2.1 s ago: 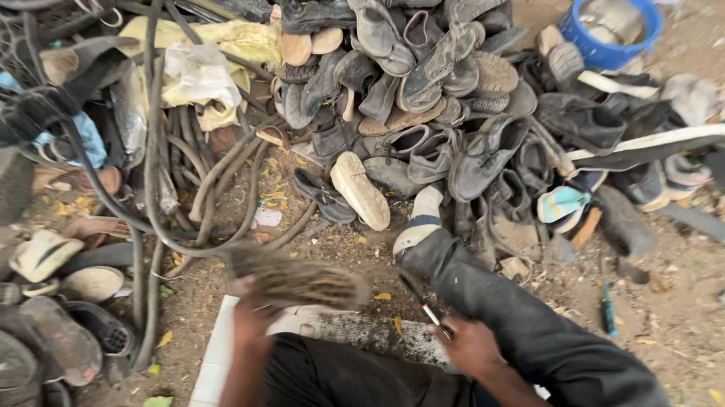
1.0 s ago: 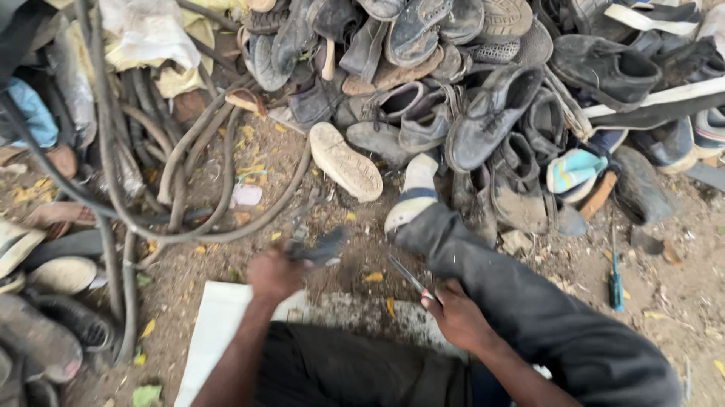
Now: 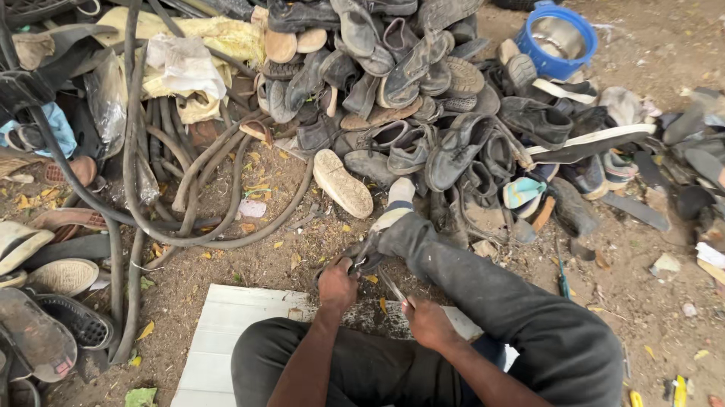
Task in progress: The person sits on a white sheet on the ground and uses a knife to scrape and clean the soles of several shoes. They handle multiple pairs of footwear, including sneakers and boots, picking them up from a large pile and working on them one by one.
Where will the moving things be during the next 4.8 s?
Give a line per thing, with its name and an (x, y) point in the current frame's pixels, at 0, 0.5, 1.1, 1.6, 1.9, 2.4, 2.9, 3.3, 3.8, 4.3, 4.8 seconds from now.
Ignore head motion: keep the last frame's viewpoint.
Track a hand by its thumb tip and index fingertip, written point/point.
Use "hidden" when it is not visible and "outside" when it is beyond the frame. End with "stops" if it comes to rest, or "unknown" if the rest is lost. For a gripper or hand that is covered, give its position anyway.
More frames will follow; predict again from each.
knife: (397, 292) (373, 296) (361, 293) (351, 298) (347, 301) (338, 343) (385, 311) (377, 312) (374, 319) (370, 344) (366, 321)
dark grey shoe: (356, 258) (356, 260) (357, 265) (354, 261) (354, 262) (345, 266) (356, 264) (361, 265) (367, 276) (366, 278) (370, 272)
left hand: (357, 275)/(350, 263) (355, 279)/(344, 278) (348, 279)/(338, 283) (347, 275)/(339, 278) (344, 275)/(332, 279) (333, 261)/(323, 267) (348, 276)/(336, 273) (367, 279)/(358, 286) (363, 280)/(355, 285) (359, 277)/(358, 274) (352, 268)/(356, 264)
right hand: (403, 306)/(408, 306) (379, 314)/(381, 310) (364, 306)/(365, 309) (353, 304)/(352, 311) (350, 315)/(348, 319) (337, 344)/(338, 347) (383, 322)/(380, 321) (375, 320)/(375, 320) (377, 340)/(375, 327) (366, 345)/(370, 329) (364, 333)/(361, 335)

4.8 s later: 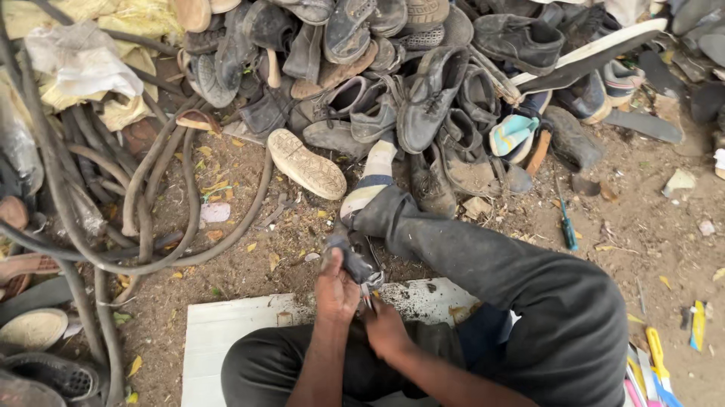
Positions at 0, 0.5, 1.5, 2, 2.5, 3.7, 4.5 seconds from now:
knife: (367, 297) (379, 294) (379, 276) (371, 288) (366, 287) (393, 284) (383, 290)
dark grey shoe: (356, 258) (372, 242) (344, 249) (339, 251) (336, 258) (347, 243) (357, 248)
left hand: (338, 253)/(341, 247) (366, 273)/(367, 267) (361, 250)/(358, 254) (345, 250)/(344, 253) (336, 250)/(333, 248) (356, 269)/(355, 260) (373, 273)/(366, 277)
right hand: (367, 311)/(364, 312) (380, 306)/(379, 309) (381, 291)/(385, 293) (372, 303)/(379, 298) (371, 317)/(375, 311) (403, 299)/(411, 293) (382, 300)/(388, 301)

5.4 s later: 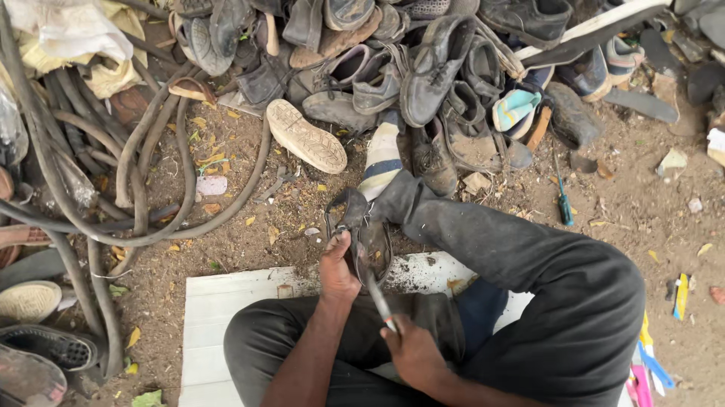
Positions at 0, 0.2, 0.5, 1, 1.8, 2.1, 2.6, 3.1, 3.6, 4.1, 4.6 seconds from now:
knife: (382, 305) (380, 289) (370, 304) (372, 254) (359, 267) (348, 261) (356, 269) (386, 297) (347, 280) (357, 310) (398, 283)
dark grey shoe: (360, 232) (364, 231) (358, 233) (346, 241) (317, 249) (320, 256) (327, 282) (341, 316) (329, 310) (297, 352) (346, 235)
left hand: (348, 236)/(352, 236) (348, 232)/(352, 235) (340, 236)/(343, 237) (343, 258)/(324, 259) (314, 267)/(310, 262) (313, 271)/(313, 262) (325, 294)/(322, 283) (330, 333)/(326, 326) (331, 335)/(328, 324) (278, 378)/(282, 360) (353, 244)/(330, 251)
right hand: (383, 322)/(389, 317) (379, 308)/(383, 310) (363, 323)/(365, 319) (380, 276)/(379, 261) (367, 283)/(366, 271) (353, 273)/(355, 274) (363, 281)/(367, 279) (396, 313)/(393, 306) (372, 324)/(366, 285) (379, 340)/(373, 310) (415, 294)/(420, 303)

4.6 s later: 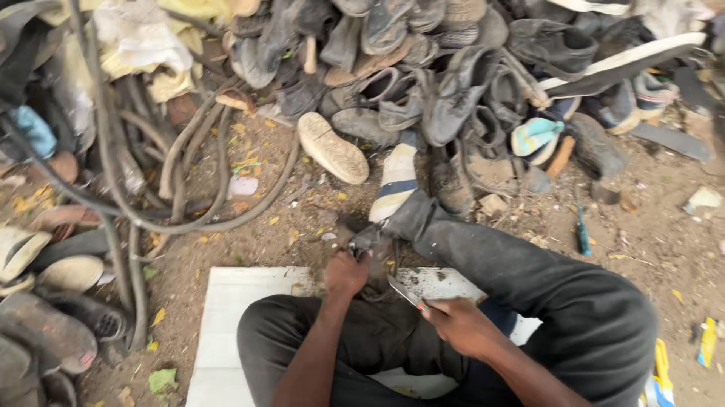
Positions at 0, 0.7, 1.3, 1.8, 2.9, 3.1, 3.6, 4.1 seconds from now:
knife: (408, 296) (372, 288) (390, 266) (392, 263) (425, 251) (425, 260) (389, 269) (382, 271)
dark grey shoe: (362, 245) (330, 195) hidden hidden hidden hidden hidden hidden
dark shoe sole: (376, 271) (376, 271) (351, 265) hidden hidden hidden hidden hidden
white sneaker: (333, 148) (333, 148) (333, 148) (333, 148) (357, 253) (359, 237) (370, 231) (369, 232)
left hand: (368, 254)/(346, 259) (365, 213)/(354, 210) (352, 272)/(351, 280) (245, 256)/(237, 245) (330, 253)/(327, 246) (357, 258)/(339, 245) (352, 261)/(353, 262) (355, 262)/(356, 260)
right hand: (424, 309)/(428, 319) (387, 309)/(388, 303) (404, 288)/(401, 289) (407, 291)/(405, 294) (433, 280)/(431, 273) (432, 297)/(430, 283) (410, 293)/(407, 271) (395, 292)/(394, 266)

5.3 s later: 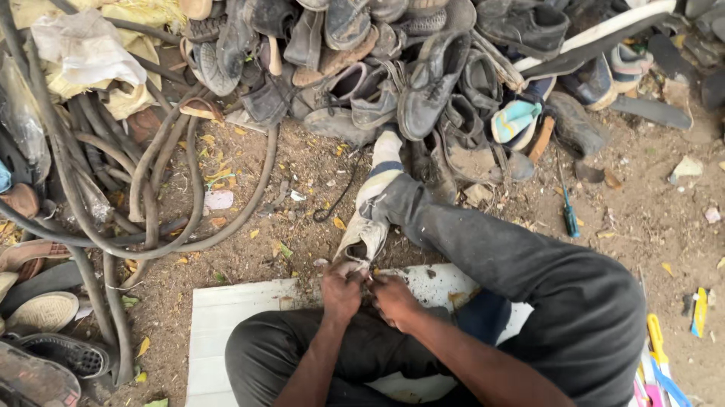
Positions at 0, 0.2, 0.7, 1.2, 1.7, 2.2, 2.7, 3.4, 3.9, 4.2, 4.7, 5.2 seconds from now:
knife: (372, 278) (377, 302) (397, 299) (394, 297) (399, 285) (388, 270) (369, 277) (373, 269) (368, 275) (364, 291) (366, 306) (381, 278)
white sneaker: (361, 241) (367, 243) (391, 242) (394, 245) (343, 268) (340, 260) (337, 237) (328, 254) (331, 250) (331, 247) (338, 243) (341, 245)
left hand: (360, 269)/(359, 263) (368, 272)/(370, 270) (397, 266)/(398, 263) (378, 285)/(398, 270) (385, 267)/(389, 265) (372, 243)/(373, 237) (345, 233)/(348, 231) (348, 232)/(347, 248) (340, 237)/(338, 246) (330, 242)/(330, 244) (358, 282)/(330, 237) (362, 254)/(335, 248)
right hand: (372, 295)/(371, 306) (375, 305)/(373, 303) (396, 314)/(393, 314) (391, 295)/(387, 303) (398, 290)/(397, 288) (391, 282)/(390, 282) (371, 288)/(372, 286) (378, 277)/(378, 277) (366, 287)/(368, 288) (364, 301)/(364, 299) (372, 314)/(374, 314) (384, 283)/(386, 282)

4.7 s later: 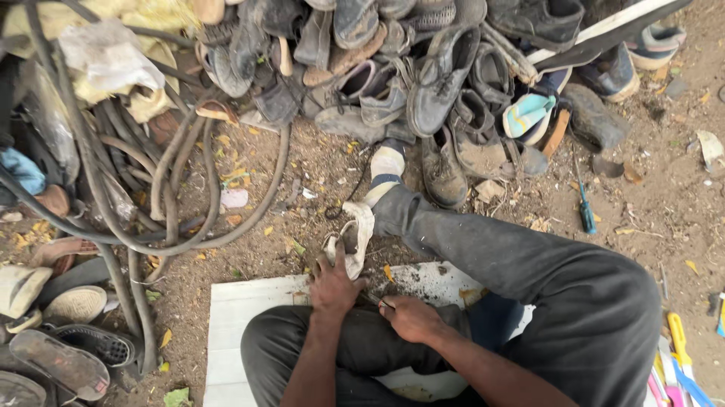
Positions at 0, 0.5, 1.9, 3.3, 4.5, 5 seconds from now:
knife: (378, 302) (393, 274) (403, 323) (414, 320) (383, 301) (391, 286)
white sneaker: (349, 240) (353, 240) (350, 263) (279, 325) (297, 185) hidden
white-edged sneaker sole: hidden hidden (357, 257) (357, 257) (357, 257) (335, 280)
left hand: (370, 279)/(342, 234) (373, 250)/(347, 244) (358, 263)/(351, 249) (310, 314)/(303, 307) (374, 196)/(355, 184) (326, 247)/(280, 253)
right hand: (384, 310)/(386, 310) (396, 279)/(398, 278) (403, 330)/(405, 318) (422, 335)/(413, 319) (391, 321)/(387, 303) (394, 304)/(391, 289)

